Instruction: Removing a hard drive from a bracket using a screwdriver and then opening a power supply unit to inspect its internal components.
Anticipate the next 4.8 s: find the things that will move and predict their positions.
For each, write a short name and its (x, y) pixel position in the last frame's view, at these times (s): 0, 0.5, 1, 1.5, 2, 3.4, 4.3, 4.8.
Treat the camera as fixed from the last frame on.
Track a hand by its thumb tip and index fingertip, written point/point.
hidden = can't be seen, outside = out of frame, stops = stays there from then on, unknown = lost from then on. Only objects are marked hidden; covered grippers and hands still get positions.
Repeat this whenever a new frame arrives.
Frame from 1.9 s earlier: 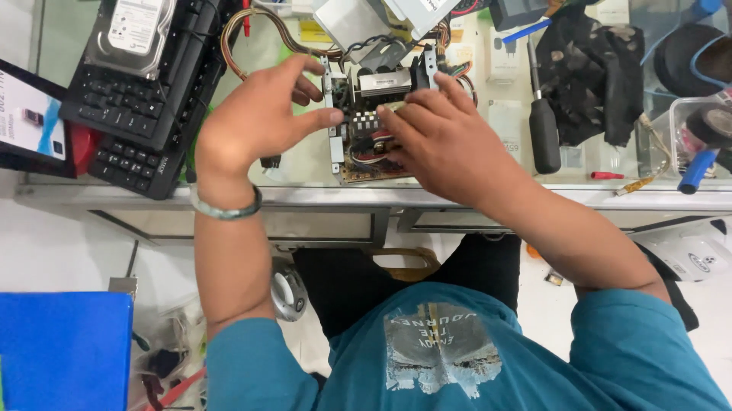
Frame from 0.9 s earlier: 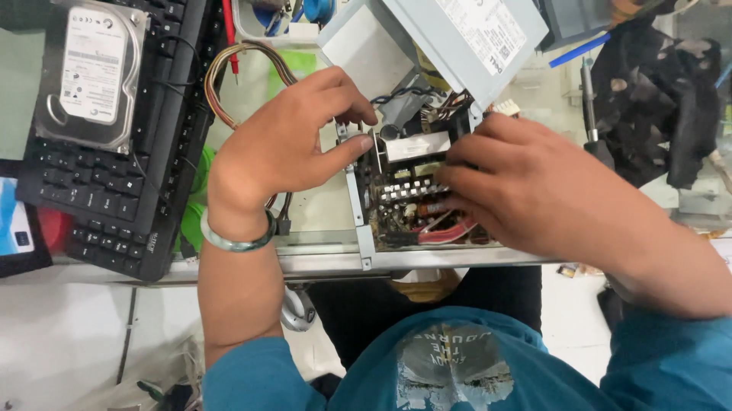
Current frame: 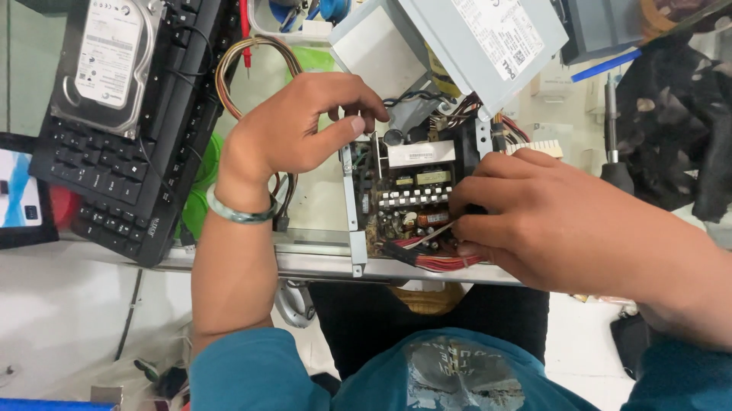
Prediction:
left hand: (361, 120)/(385, 120) (351, 154)/(364, 120) (352, 166)/(358, 136) (352, 161)/(351, 143) (354, 159)/(352, 139) (348, 152)/(359, 128) (348, 159)/(351, 162) (347, 160)/(344, 168)
right hand: (469, 250)/(468, 240) (469, 253)/(472, 240) (468, 252)/(481, 243) (472, 248)/(488, 246) (479, 249)/(475, 244) (477, 243)/(472, 228) (556, 198)/(540, 171) (557, 115)/(556, 103)

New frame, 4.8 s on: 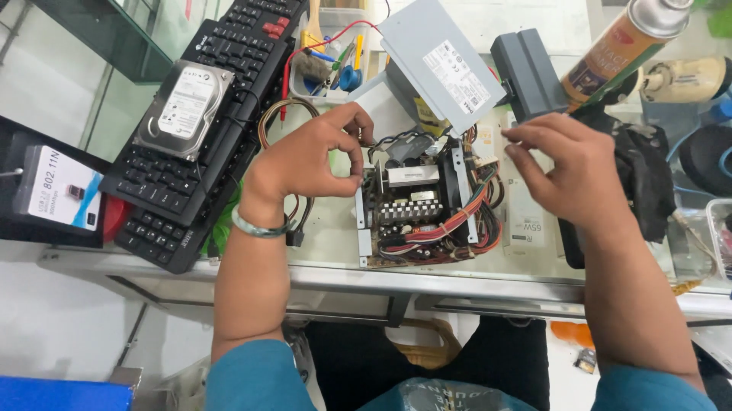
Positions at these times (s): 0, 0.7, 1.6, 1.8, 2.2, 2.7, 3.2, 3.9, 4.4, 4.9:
black-handled screwdriver: (571, 237) (571, 237) (568, 214) (567, 216) (569, 212) (557, 207) (557, 207) (557, 207) (557, 207) (514, 184)
left hand: (356, 179)/(354, 183) (352, 174)/(356, 174) (353, 178)/(361, 185) (356, 177)/(360, 184) (359, 179)/(357, 184) (361, 179)/(353, 183) (360, 174)/(379, 146) (358, 177)/(373, 163) (360, 179)/(375, 147) (389, 161)/(391, 155)
right hand: (508, 145)/(506, 138) (533, 208)/(594, 187) (537, 193)/(580, 178) (530, 197)/(569, 177) (536, 199)/(560, 173) (539, 168)/(559, 149) (525, 161)/(532, 132) (530, 163)/(544, 142) (517, 175)/(528, 156) (526, 194)/(529, 191)

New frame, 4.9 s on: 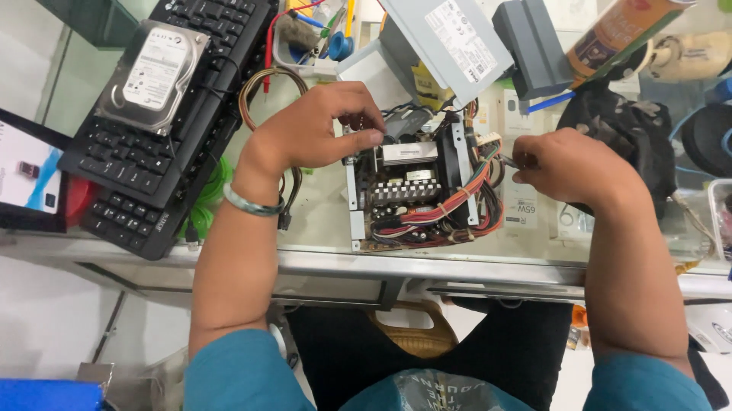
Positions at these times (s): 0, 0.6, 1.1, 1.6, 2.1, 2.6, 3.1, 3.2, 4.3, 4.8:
open power supply unit with circuit board and wires: (409, 185) (409, 181) (409, 177) (409, 181) (421, 186) (419, 187) (419, 183) (418, 183) (441, 184) (452, 188)
grey metal Dell power supply cover: (440, 48) (440, 48) (440, 48) (440, 48) (418, 32) (417, 30) (417, 26) (418, 29) (402, 33) (402, 33)
black-handled screwdriver: (511, 164) (594, 156) stops
left hand: (380, 137)/(382, 132) (397, 163)/(400, 141) (394, 164)/(398, 144) (374, 115)/(370, 106) (380, 113)/(383, 100) (387, 125)/(388, 124) (395, 144)/(391, 134) (395, 143)/(391, 134) (362, 195)/(395, 158) (375, 209)/(390, 178)
right hand: (522, 176)/(525, 172) (535, 144)/(508, 142) (445, 226)/(446, 196) (455, 222)/(460, 202) (477, 213)/(479, 197) (472, 206)/(473, 203) (471, 211)/(477, 197) (475, 198)/(479, 184) (514, 222)/(509, 137) (534, 213)/(538, 121)

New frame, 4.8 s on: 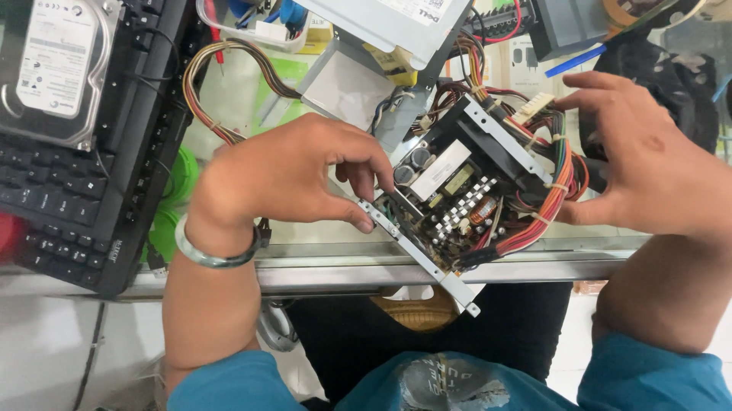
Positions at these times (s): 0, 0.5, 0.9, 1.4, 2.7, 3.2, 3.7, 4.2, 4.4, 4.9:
open power supply unit with circuit board and wires: (460, 194) (461, 192) (473, 197) (472, 194) (474, 195) (475, 197) (473, 195) (469, 191) (454, 191) (443, 189)
left hand: (369, 231)/(385, 193) (368, 230)/(385, 194) (385, 254)/(388, 221) (386, 256)/(389, 219) (428, 200)/(446, 143) (434, 202)/(446, 133) (430, 213)/(446, 139) (389, 242)/(380, 225) (364, 203)/(366, 196) (348, 185)/(360, 164)
right hand: (554, 212)/(563, 99) (547, 213)/(550, 111) (550, 193)/(540, 135) (550, 196)/(539, 147) (540, 167)/(546, 163) (531, 163)/(544, 167) (544, 166)/(553, 165) (536, 161)/(549, 141) (521, 177)/(534, 143) (513, 182)/(532, 146)

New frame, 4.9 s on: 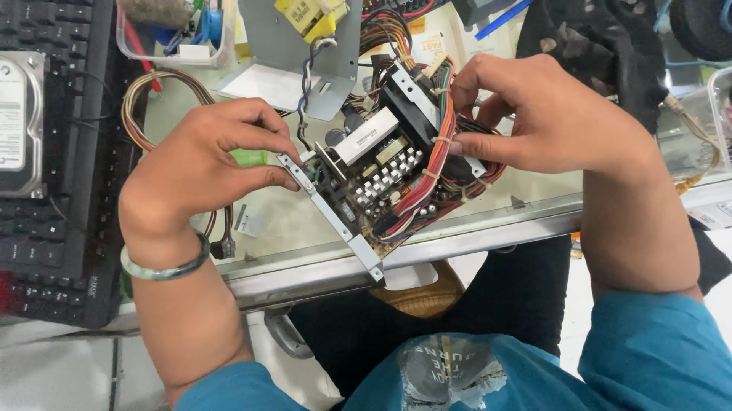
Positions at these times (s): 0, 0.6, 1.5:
left hand: (295, 182)/(300, 160) (304, 167)/(300, 138) (297, 102)/(293, 64)
right hand: (454, 148)/(465, 109) (461, 145)/(466, 106) (457, 74)/(461, 79)

